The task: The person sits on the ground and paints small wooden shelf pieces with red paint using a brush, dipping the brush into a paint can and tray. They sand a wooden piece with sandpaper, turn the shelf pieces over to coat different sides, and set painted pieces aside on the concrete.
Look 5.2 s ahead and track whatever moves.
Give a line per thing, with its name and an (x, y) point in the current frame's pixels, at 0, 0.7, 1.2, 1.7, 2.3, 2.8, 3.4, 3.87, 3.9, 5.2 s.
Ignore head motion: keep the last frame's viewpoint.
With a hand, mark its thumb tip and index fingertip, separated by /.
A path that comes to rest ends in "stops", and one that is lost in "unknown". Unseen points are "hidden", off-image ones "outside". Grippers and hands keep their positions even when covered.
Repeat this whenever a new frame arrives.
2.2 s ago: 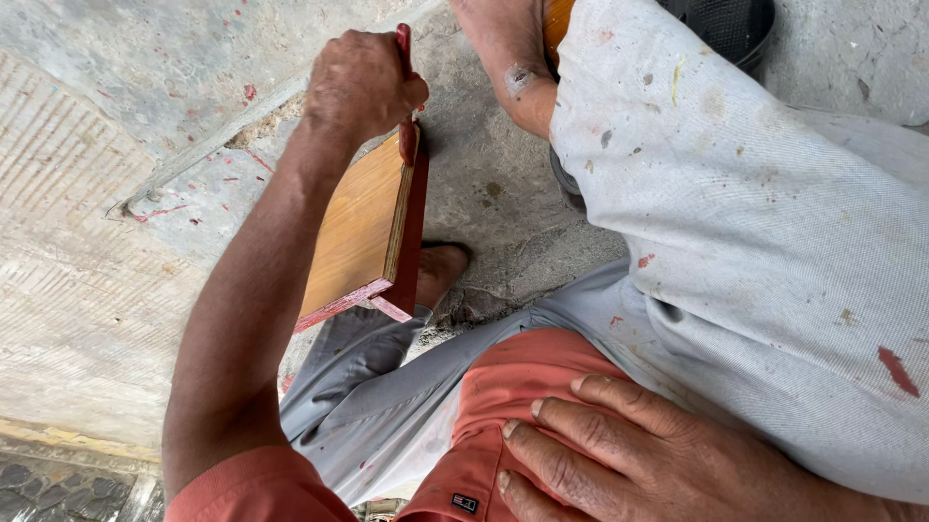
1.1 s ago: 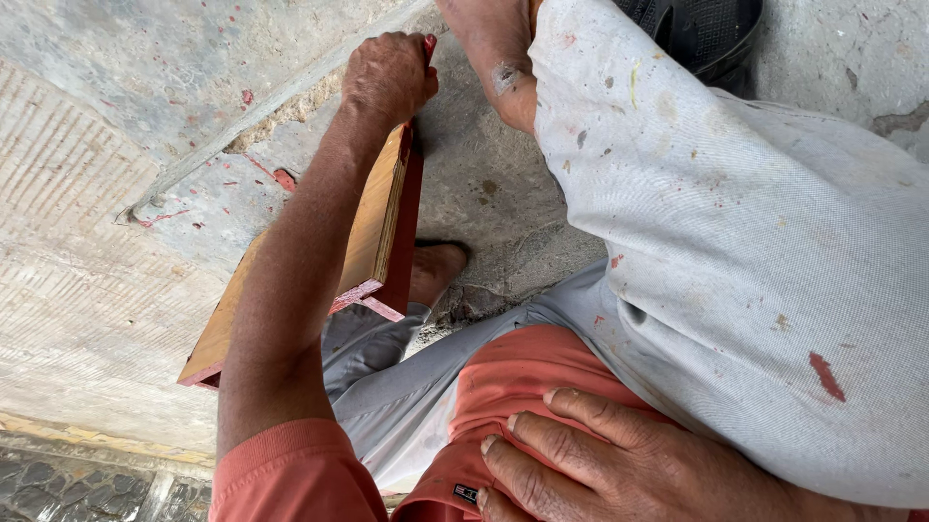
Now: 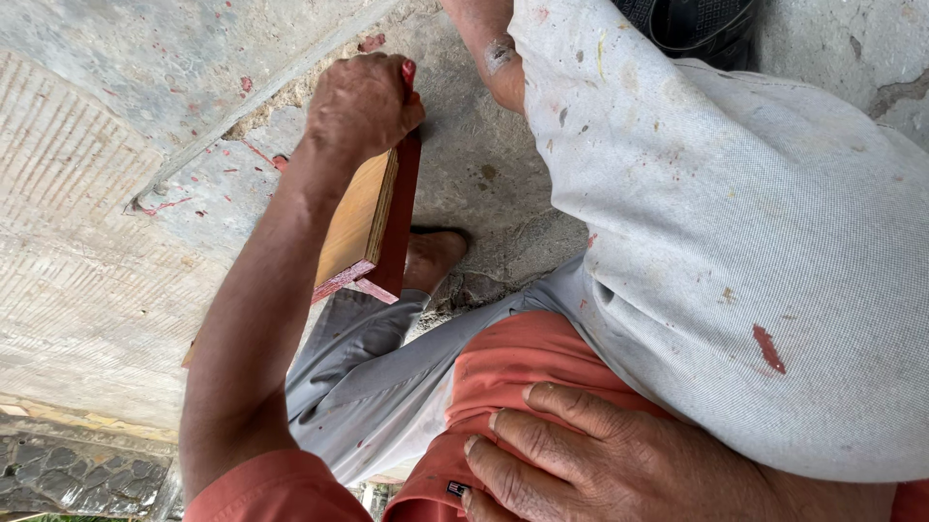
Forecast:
red-handled paintbrush: (408, 78) (375, 78) (335, 80) (344, 102) (346, 98) (358, 93) (361, 114) (370, 113) (366, 114) (400, 137)
left hand: (414, 101)/(392, 95) (375, 71)/(353, 77) (335, 63)/(319, 76) (349, 92)/(331, 98) (361, 90)/(332, 91) (373, 98)/(351, 95) (362, 114)/(343, 125) (380, 106)/(356, 111) (373, 115)/(352, 121) (409, 157)/(390, 140)

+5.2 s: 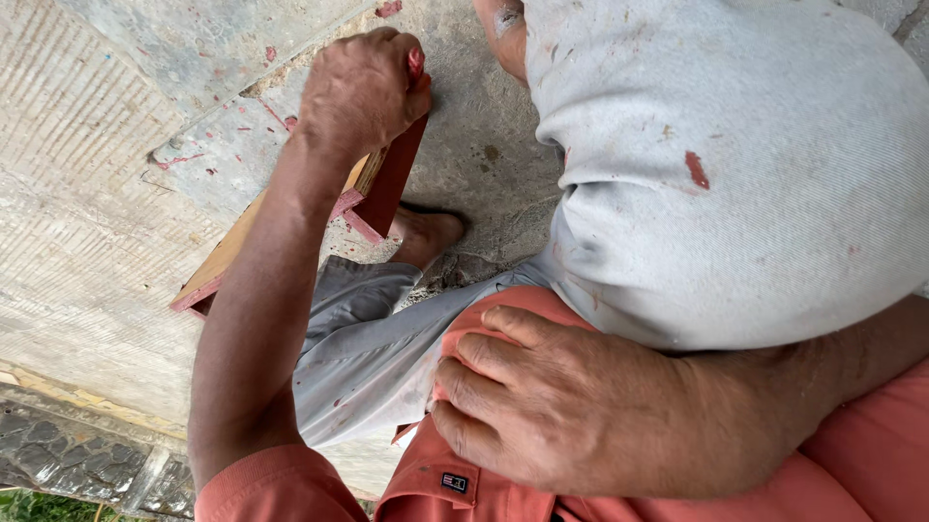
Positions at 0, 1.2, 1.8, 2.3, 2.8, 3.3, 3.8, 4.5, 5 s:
red-handled paintbrush: (415, 64) (397, 139) (417, 133) (433, 125) (415, 126) (374, 135) (339, 107) (369, 70) (447, 144)
left hand: (421, 84)/(405, 67) (400, 156)/(385, 140) (418, 143)/(397, 132) (430, 136)/(412, 117) (413, 136)/(396, 114) (383, 152)/(367, 139) (343, 99)/(335, 109) (383, 73)/(367, 65) (460, 170)/(454, 131)
right hand: (482, 441)/(440, 389) (489, 379)/(478, 355) (491, 367)/(474, 341) (488, 362)/(479, 338) (492, 343)/(479, 324) (492, 343)/(479, 325) (496, 361)/(482, 339) (491, 369)/(479, 348) (498, 365)/(483, 344)

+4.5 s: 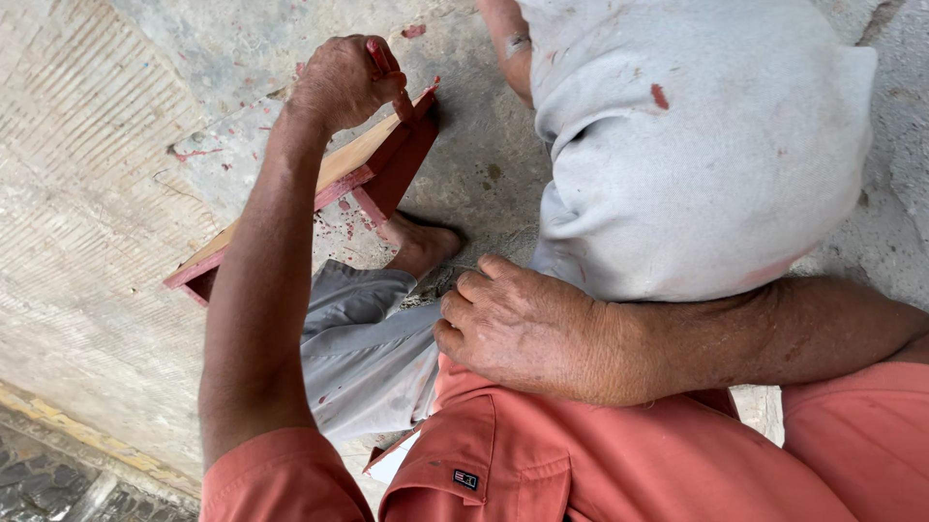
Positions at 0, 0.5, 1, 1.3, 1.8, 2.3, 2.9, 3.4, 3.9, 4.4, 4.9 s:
red-handled paintbrush: (392, 80) (456, 140) (447, 118) (442, 124) (446, 125) (462, 157) (446, 177) (415, 224) (323, 343) (325, 456) (308, 371)
left hand: (404, 83)/(390, 76) (466, 166)/(463, 129) (475, 137)/(471, 105) (483, 151)/(472, 133) (492, 158)/(476, 139) (487, 190)/(487, 166) (467, 207)/(464, 191) (435, 253)/(430, 233) (343, 358)/(333, 364) (323, 456)/(319, 462) (305, 370)/(303, 375)
right hand: (479, 350)/(469, 329) (486, 347)/(473, 326) (487, 348)/(472, 326) (486, 348)/(471, 325) (486, 344)/(471, 320) (491, 280)/(441, 251) (439, 239)/(411, 201) (453, 231)/(424, 192) (468, 199)/(438, 166) (468, 101)/(435, 61) (458, 97)/(423, 62)

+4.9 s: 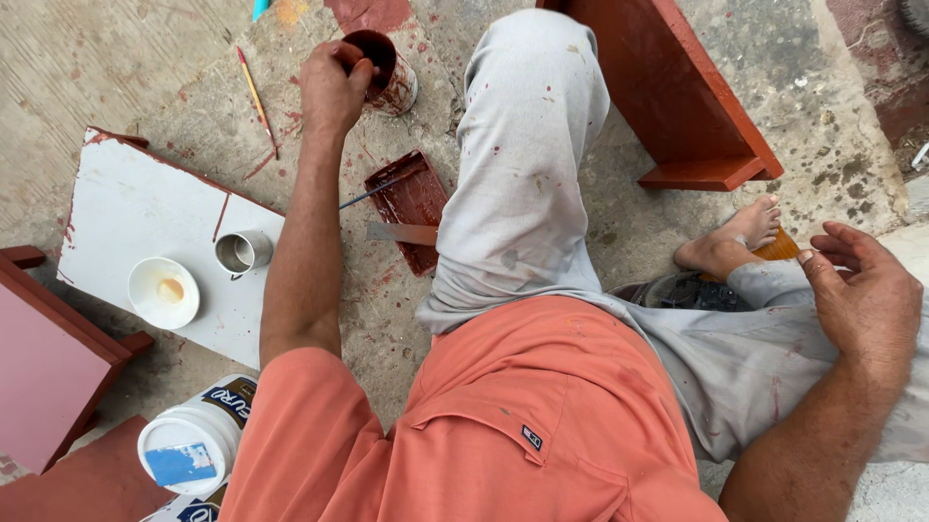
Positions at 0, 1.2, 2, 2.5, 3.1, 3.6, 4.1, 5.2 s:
red-handled paintbrush: (363, 67) hidden (689, 166) (715, 192) (713, 198) (713, 198) (719, 180) (734, 184)
right hand: (807, 260)/(829, 233) (784, 273)/(811, 251) (782, 289)/(822, 265) (773, 292)/(815, 266) (773, 290)/(814, 264) (763, 288)/(801, 260) stops

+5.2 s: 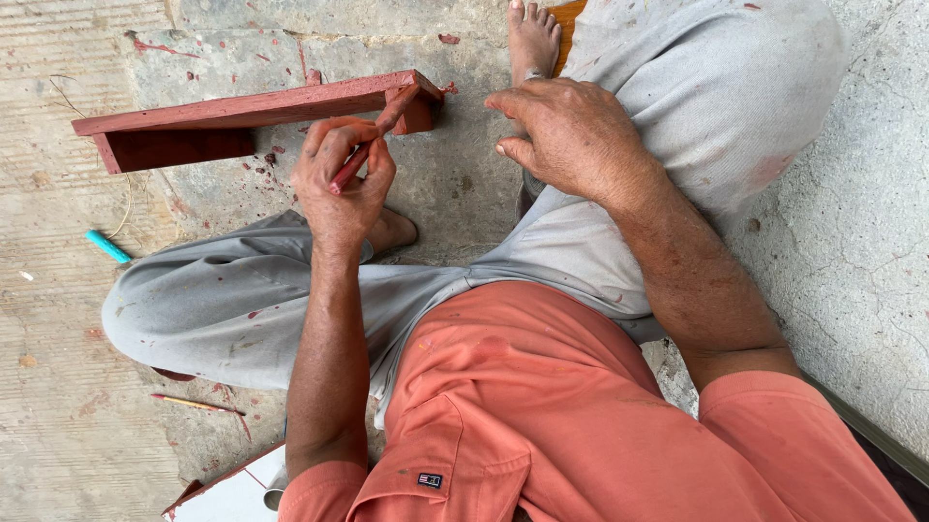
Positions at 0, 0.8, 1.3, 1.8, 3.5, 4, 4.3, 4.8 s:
red-handled paintbrush: (374, 136) (166, 148) (92, 150) (109, 137) (365, 126) (234, 227) (150, 292) (50, 369)
left hand: (377, 143)/(369, 131) (183, 136)/(175, 138) (99, 137)/(97, 141) (104, 125)/(97, 127) (376, 131)/(362, 116) (72, 115)/(83, 128) unknown
right hand: (499, 151)/(493, 100) (508, 130)/(497, 82) (502, 134)/(495, 84) (497, 141)/(489, 91) (497, 142)/(484, 92) (497, 137)/(482, 86) (496, 136)/(480, 89) (493, 128)/(483, 82)

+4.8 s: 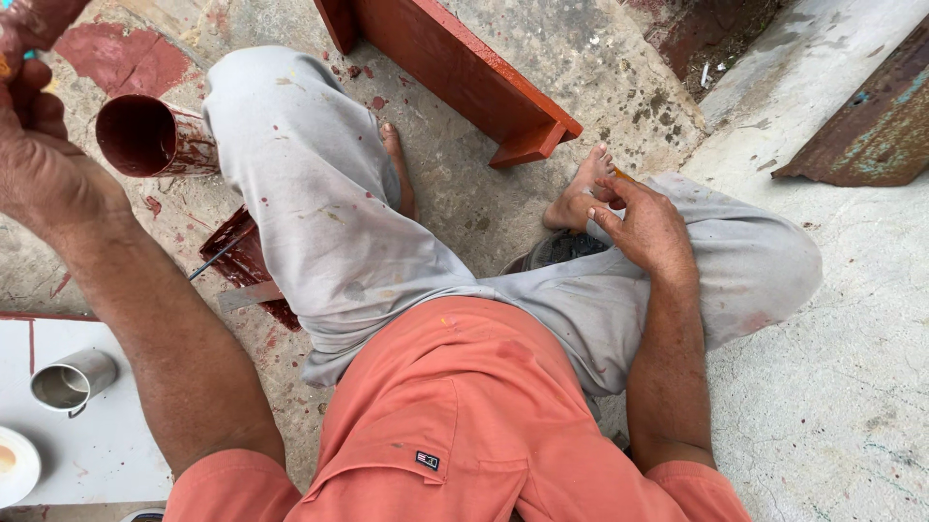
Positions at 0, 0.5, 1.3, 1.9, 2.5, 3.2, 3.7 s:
red-handled paintbrush: (17, 41) (31, 165) outside (298, 106) (297, 145) (304, 152) (342, 140)
left hand: outside/(2, 61) outside/(12, 178) outside (273, 98)/(267, 89) (275, 138)/(272, 134) (285, 147)/(281, 143) (326, 133)/(323, 128)
right hand: (591, 214)/(602, 184) (599, 214)/(610, 184) (645, 125)/(659, 89) (597, 180)/(606, 147) (495, 117)/(524, 113) (485, 120)/(525, 105) (519, 138)/(525, 101)

